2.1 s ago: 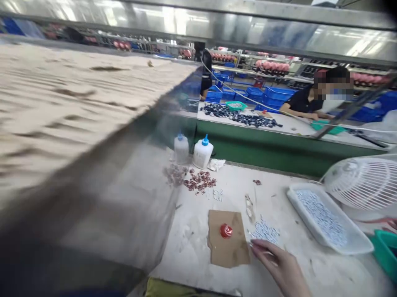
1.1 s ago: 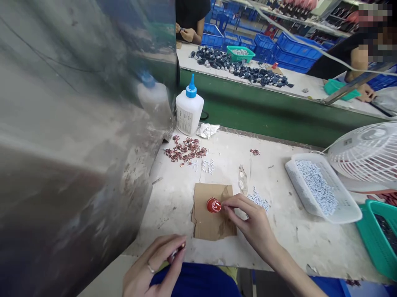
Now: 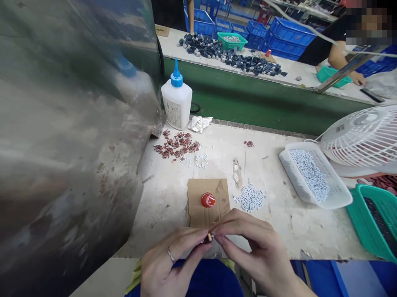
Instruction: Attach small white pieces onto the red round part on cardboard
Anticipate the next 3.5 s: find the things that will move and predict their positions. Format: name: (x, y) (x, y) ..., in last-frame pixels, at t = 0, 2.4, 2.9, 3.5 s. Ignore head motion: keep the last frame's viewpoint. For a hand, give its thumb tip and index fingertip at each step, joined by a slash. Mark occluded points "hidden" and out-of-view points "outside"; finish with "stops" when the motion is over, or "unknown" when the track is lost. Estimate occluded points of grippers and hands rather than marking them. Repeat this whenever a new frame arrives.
small red-brown figurine: (208, 238) (255, 163) stops
small red-brown figurine: hidden (187, 243) (199, 229) (201, 228)
tiny white plastic piece: hidden (232, 201) (218, 200) (217, 203)
left hand: (202, 242)/(208, 239) (181, 246)/(186, 242) (197, 230)/(203, 226) (198, 230)/(204, 225)
right hand: (220, 237)/(211, 240) (237, 204)/(233, 207) (223, 201)/(219, 204) (222, 204)/(217, 208)

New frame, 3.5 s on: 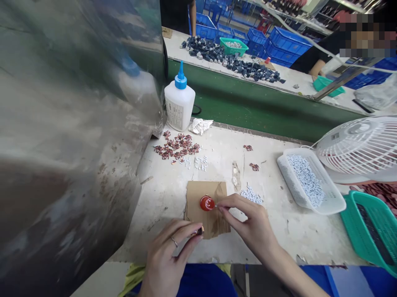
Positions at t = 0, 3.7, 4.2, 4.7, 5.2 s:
small red-brown figurine: (199, 231) (258, 161) stops
small red-brown figurine: hidden (184, 250) (185, 234) (186, 235) (202, 244)
tiny white plastic piece: hidden (227, 208) (215, 203) (214, 203) (208, 242)
left hand: (197, 234)/(203, 228) (183, 252)/(183, 240) (182, 241)/(181, 235) (185, 241)/(182, 236) (198, 248)/(203, 242)
right hand: (221, 208)/(216, 211) (233, 209)/(228, 211) (222, 203)/(216, 207) (223, 205)/(216, 207) (218, 246)/(210, 250)

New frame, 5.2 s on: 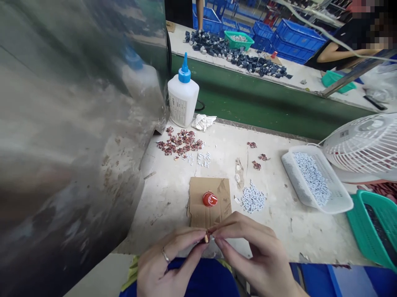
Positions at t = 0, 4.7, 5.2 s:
right hand: (222, 241)/(214, 245) (248, 218)/(244, 216) (248, 215)/(242, 214)

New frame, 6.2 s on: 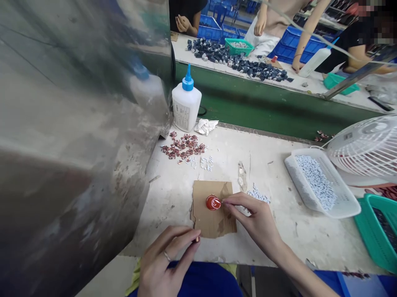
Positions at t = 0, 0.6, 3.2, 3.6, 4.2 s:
small red-brown figurine: (197, 238) (201, 237) (254, 160) stops
tiny white plastic piece: hidden hidden (241, 205) (225, 203) (221, 203)
right hand: (227, 202)/(223, 205) (228, 211)/(223, 214) (247, 209)/(242, 209) (231, 205)/(227, 206) (227, 206)/(220, 206)

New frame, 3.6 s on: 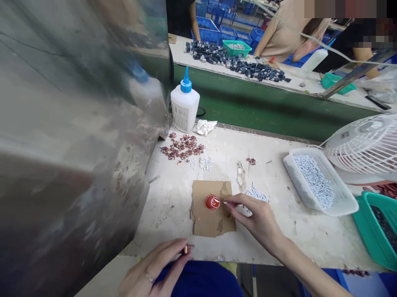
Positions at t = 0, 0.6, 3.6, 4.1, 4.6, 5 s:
small red-brown figurine: hidden (191, 239) (255, 152) stops
tiny white plastic piece: hidden hidden (238, 202) (238, 200) (223, 202) (220, 201)
right hand: (230, 204)/(226, 205) (226, 205)/(219, 205) (249, 205)/(239, 207) (243, 203)/(241, 206) (228, 204)/(222, 206) (227, 203)/(220, 206)

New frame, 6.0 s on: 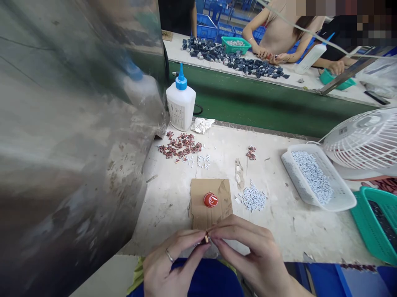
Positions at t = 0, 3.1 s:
right hand: (216, 240)/(207, 241) (250, 179)/(242, 178)

